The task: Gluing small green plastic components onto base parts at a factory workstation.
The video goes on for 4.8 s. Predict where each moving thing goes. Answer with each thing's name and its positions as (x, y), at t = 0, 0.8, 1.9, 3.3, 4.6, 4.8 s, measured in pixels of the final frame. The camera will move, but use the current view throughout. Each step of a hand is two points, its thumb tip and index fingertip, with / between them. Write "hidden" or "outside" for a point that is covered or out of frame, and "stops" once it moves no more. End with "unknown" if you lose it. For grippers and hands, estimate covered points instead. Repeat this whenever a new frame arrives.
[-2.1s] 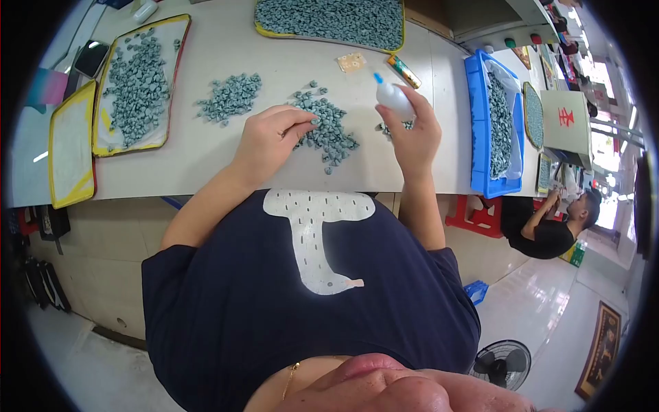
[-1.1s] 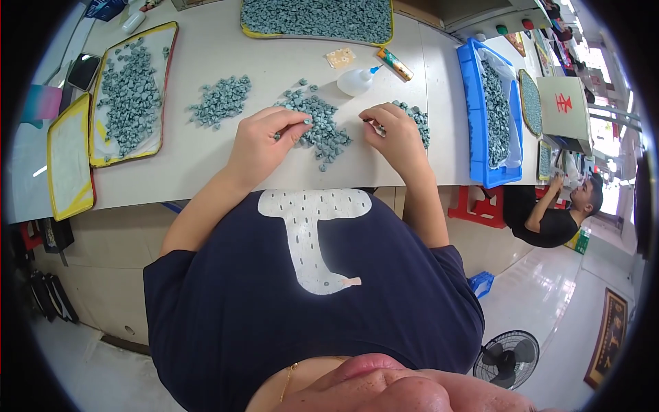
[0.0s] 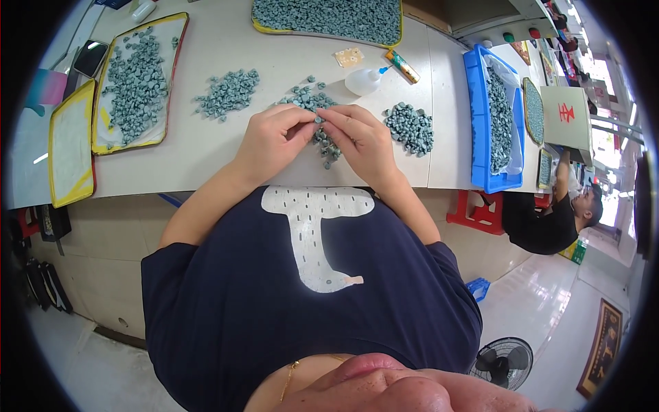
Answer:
white glue bottle with blue nozzle: (364, 81) (364, 81) (364, 81) (364, 81) (365, 102) (359, 97)
left hand: (314, 126)/(313, 118) (316, 126)/(315, 117) (309, 125)/(309, 118) (306, 127)/(310, 120) (298, 103)/(308, 101) (292, 102)/(305, 98)
right hand: (328, 125)/(321, 109) (331, 113)/(327, 110) (323, 128)/(321, 119) (342, 123)/(343, 116) (345, 107)/(358, 87) (345, 113)/(359, 85)

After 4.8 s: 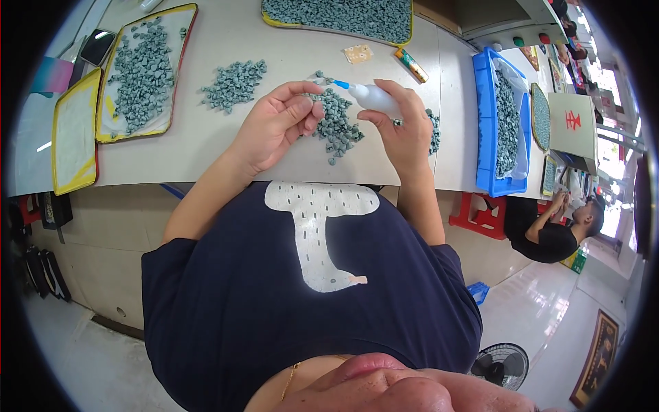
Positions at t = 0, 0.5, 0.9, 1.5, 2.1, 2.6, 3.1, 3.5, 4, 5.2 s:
white glue bottle with blue nozzle: (375, 98) (370, 102) (367, 101) (375, 97) (366, 76) stops
small green plastic base part: (313, 97) (307, 98) (305, 101) (306, 102) (298, 105) (299, 108) (303, 108) (308, 108) (312, 104) (321, 108)
small green plastic component: hidden hidden hidden hidden hidden hidden hidden (327, 112) (320, 98) (324, 108)
left hand: (306, 100)/(320, 96) (296, 97)/(305, 93) (297, 100)/(303, 97) (298, 101)/(304, 100) (295, 102)/(298, 104) (296, 105)/(297, 109) (298, 106)/(302, 108) (302, 105)/(310, 105) (303, 102)/(316, 100) (306, 116)/(310, 104)
right hand: (359, 113)/(375, 86) (369, 111)/(376, 89) (371, 108)/(373, 90) (374, 106)/(379, 88) (354, 83)/(371, 68) (397, 95)/(404, 85) (388, 108)/(387, 101) (333, 116)/(329, 109) (329, 112)/(326, 96) (329, 114)/(329, 106)

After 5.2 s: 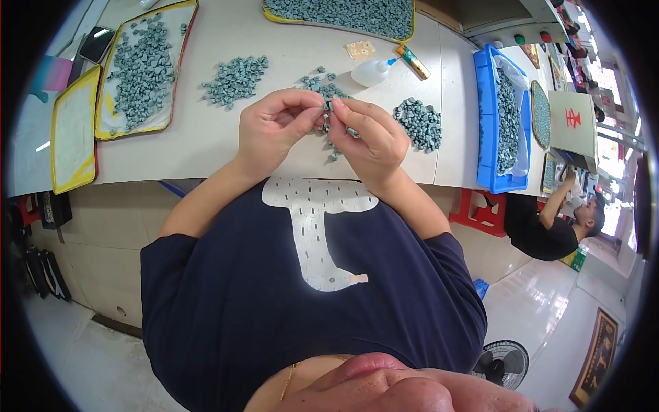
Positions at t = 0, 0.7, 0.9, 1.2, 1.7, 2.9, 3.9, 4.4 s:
white glue bottle with blue nozzle: (371, 72) (371, 72) (371, 72) (371, 72) (371, 72) (371, 72) (369, 91) (376, 91)
small green plastic base part: (327, 105) (333, 109) (334, 112) (337, 115) (340, 106) hidden hidden hidden
small green plastic component: (331, 105) (337, 109) (337, 112) (339, 115) (343, 106) hidden hidden hidden
left hand: (312, 113)/(317, 100) (318, 114)/(321, 106) (322, 115)/(324, 110) (323, 118)/(329, 111) (327, 114)/(326, 105) (269, 86)/(270, 74) (305, 91)/(316, 92) (299, 94)/(309, 83)
right hand: (335, 111)/(336, 103) (337, 115)/(341, 102) (339, 118)/(341, 106) (338, 120)/(343, 112) (344, 117)/(348, 102) (394, 85)/(406, 61) (353, 106)/(370, 72) (369, 102)/(377, 76)

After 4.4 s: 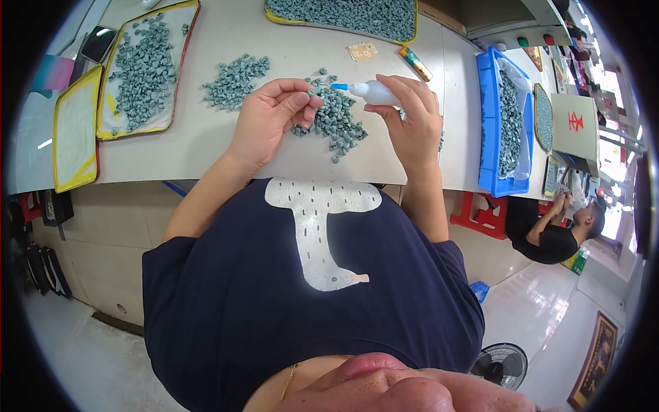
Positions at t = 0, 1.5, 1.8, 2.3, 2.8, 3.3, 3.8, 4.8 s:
white glue bottle with blue nozzle: (378, 93) hidden (381, 88) (375, 77) stops
small green plastic base part: (311, 94) hidden (305, 95) (315, 104) (321, 106) (318, 107) (316, 107) (321, 102)
small green plastic component: hidden hidden hidden hidden hidden (380, 94) (329, 108) (325, 101)

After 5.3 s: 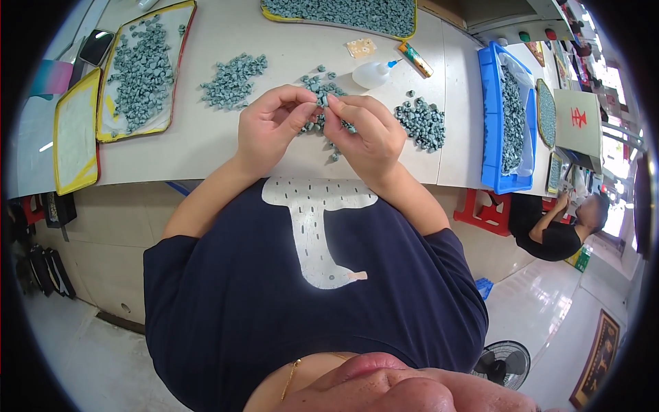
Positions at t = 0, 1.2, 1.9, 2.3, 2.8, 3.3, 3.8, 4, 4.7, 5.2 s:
white glue bottle with blue nozzle: (371, 74) (371, 74) (381, 77) (388, 144) (345, 309) (386, 93) stops
small green plastic base part: (322, 101) hidden (254, 48) (256, 71) stops
bunch of green plastic parts: (324, 113) (324, 113) (324, 113) (324, 113) (318, 160) (327, 162) (329, 155) (328, 147) (315, 146) (301, 168)
left hand: (307, 109)/(311, 98) (301, 113)/(310, 101) (241, 83)/(247, 64) (319, 204)/(308, 166) (296, 323)/(275, 310) (291, 302)/(301, 245) (323, 241)/(334, 167) (334, 209)/(331, 147) (277, 175)/(270, 162) (226, 173)/(217, 174)
right hand: (330, 107)/(331, 101) (382, 104)/(383, 88) (368, 88)/(386, 73) (372, 150)/(396, 136) (334, 298)/(384, 296) (288, 297)/(315, 265) (314, 227)/(316, 170) (327, 193)/(327, 157) (297, 165)/(296, 158) (276, 169)/(281, 172)

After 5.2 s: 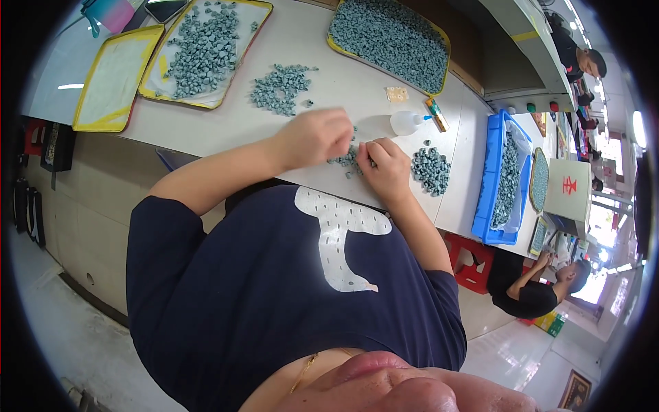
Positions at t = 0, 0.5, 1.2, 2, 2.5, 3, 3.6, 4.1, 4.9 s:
bunch of green plastic parts: (349, 161) (334, 162) (334, 162) (367, 172) (380, 171) (342, 162) (330, 136) (315, 137) (186, 47)
left hand: (341, 136)/(335, 133) (135, 29)/(141, 34) (158, 34)/(167, 26) (352, 160)/(365, 146) (391, 171)/(409, 160) (331, 126)/(347, 124) (306, 124)/(318, 125) (342, 121)/(361, 126) (199, 33)/(204, 33)
right hand: (361, 149)/(366, 152) (234, 44)/(245, 47) outside (393, 195)/(408, 154) (390, 198)/(414, 152) (349, 180)/(349, 146) (330, 132)/(338, 131) (332, 143)/(334, 135) (335, 141)/(351, 114)

